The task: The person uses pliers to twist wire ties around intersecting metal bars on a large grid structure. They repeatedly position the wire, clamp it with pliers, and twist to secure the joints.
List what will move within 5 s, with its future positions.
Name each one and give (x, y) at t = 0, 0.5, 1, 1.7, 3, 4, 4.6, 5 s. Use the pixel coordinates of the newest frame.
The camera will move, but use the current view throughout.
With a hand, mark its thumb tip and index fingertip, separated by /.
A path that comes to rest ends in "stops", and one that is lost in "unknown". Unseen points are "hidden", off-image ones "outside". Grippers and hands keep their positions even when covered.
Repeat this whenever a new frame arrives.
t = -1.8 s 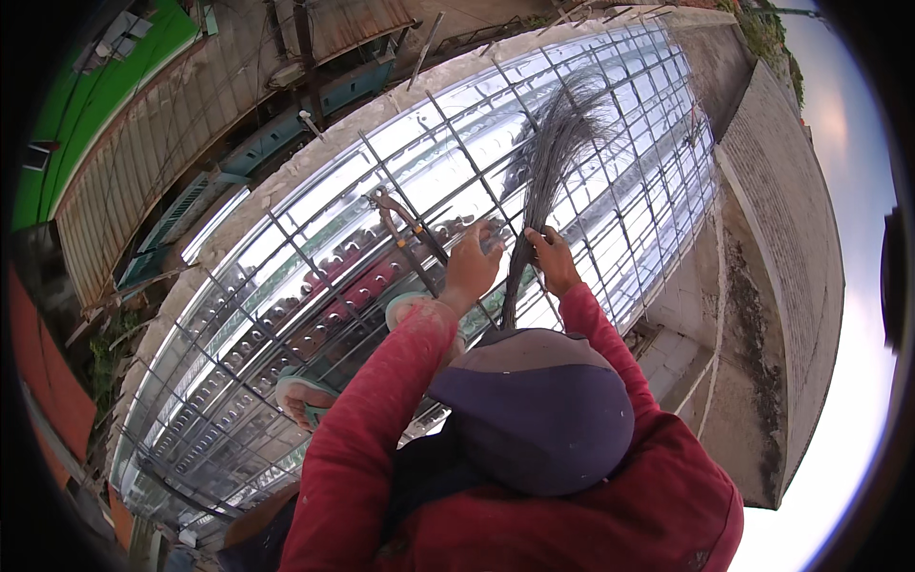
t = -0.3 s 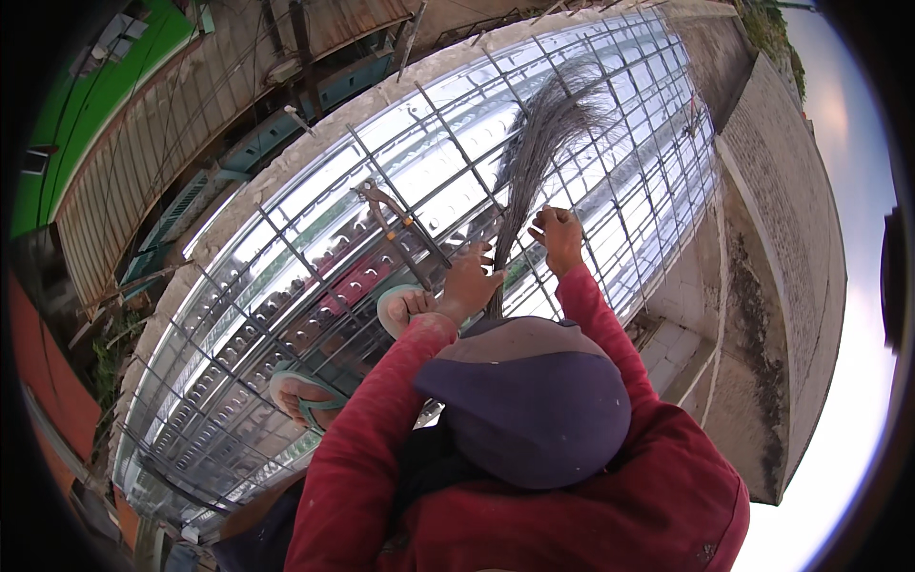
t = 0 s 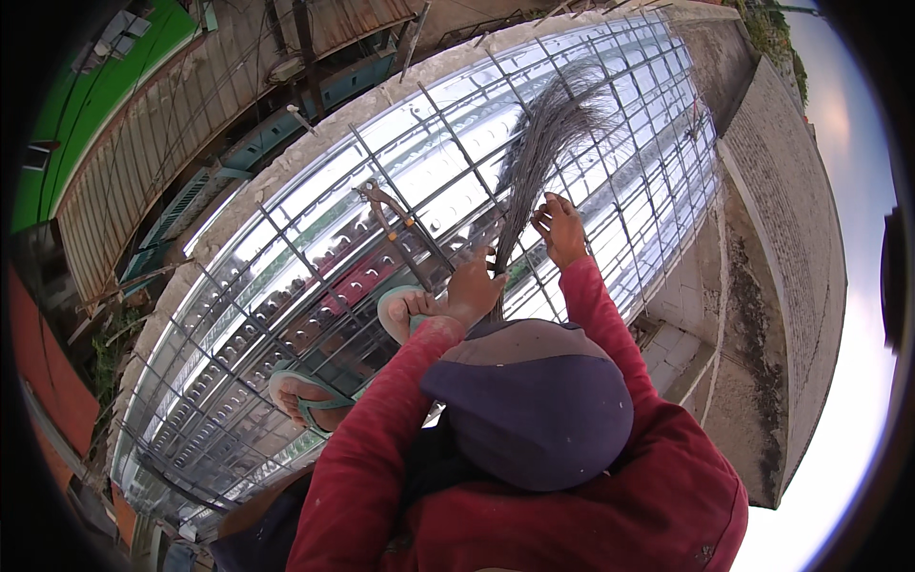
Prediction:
thin strand of tie wire: (545, 212) (561, 205) (726, 142) (452, 199) (331, 148) (197, 457) (153, 352) (158, 339)
left hand: (505, 278)/(491, 255) (501, 273)/(488, 253) (499, 276)/(487, 256) (413, 122)/(445, 117) (318, 167)/(359, 173) (122, 456)/(132, 462) (92, 421)/(104, 429) (127, 438)/(134, 438)
right hand: (549, 199)/(543, 197) (574, 193)/(569, 191) (777, 126)/(773, 119) (471, 249)/(463, 243) (348, 87)/(341, 71) (313, 486)/(334, 458) (291, 205)/(300, 203) (248, 114)/(266, 140)

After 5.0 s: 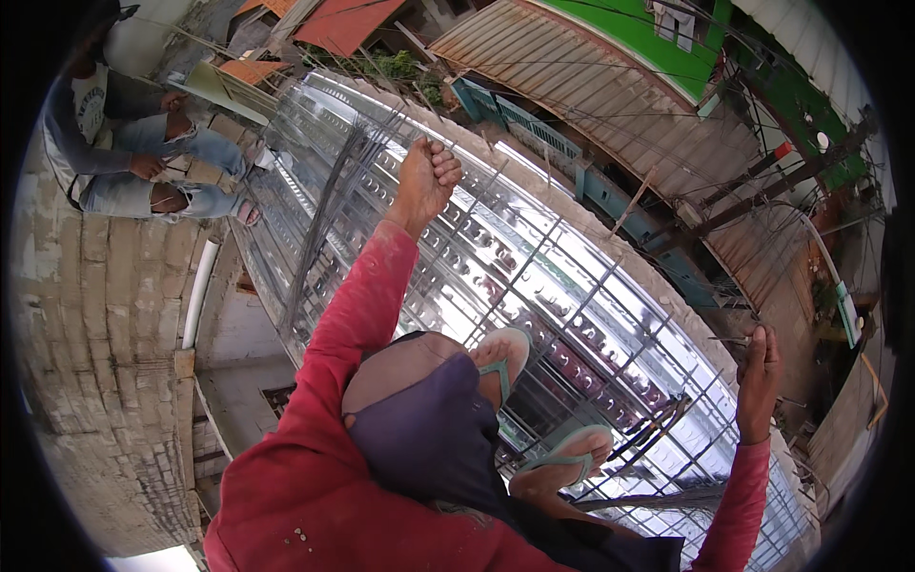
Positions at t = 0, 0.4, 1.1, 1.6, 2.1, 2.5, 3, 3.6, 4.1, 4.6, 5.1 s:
thin strand of tie wire: (596, 240) (554, 280) (506, 306) (680, 250) (677, 261) (564, 307) (606, 314) (618, 363) (605, 344) (566, 298) (569, 311)
left hand: (425, 134)/(433, 150) (381, 143)/(388, 152) (364, 164)/(366, 164) (469, 162)/(479, 175) (484, 160)/(489, 171) (484, 125)/(497, 141) (585, 198)/(595, 223) (637, 343)/(634, 357) (605, 329)/(605, 338) (540, 315)/(545, 305) (562, 317)/(570, 312)
right hand: (761, 333)/(742, 345) (716, 395)/(695, 407) (649, 455)/(644, 474) unknown

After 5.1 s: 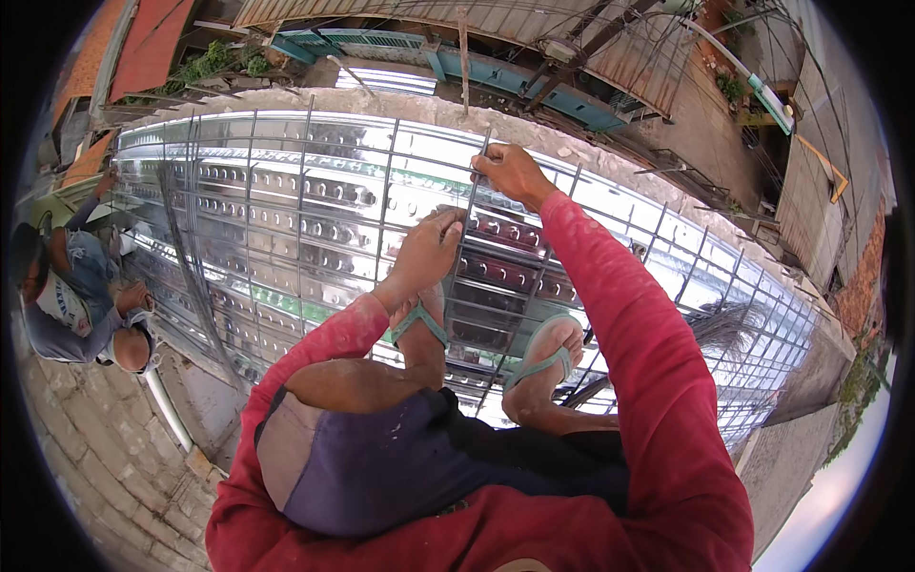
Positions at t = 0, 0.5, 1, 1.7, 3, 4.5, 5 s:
metal pliers with orange and black handles: (622, 280) (622, 280) (622, 280) (622, 280) (618, 292) (580, 197) (542, 201)
thin strand of tie wire: (460, 214) (459, 221) (487, 231) (482, 174) (493, 176) (482, 179) (484, 183)
left hand: (456, 226)/(463, 215) (456, 228)/(463, 219) (483, 242)/(469, 244) (474, 167)/(474, 164) (477, 181)/(480, 165) (471, 185)/(475, 176) (472, 185)/(478, 179)
right hand: (475, 162)/(481, 169) (478, 164)/(491, 167) (505, 220)/(497, 231) (492, 190)/(490, 193) (616, 266)/(637, 254) (595, 243)/(590, 213) (563, 242)/(555, 214)

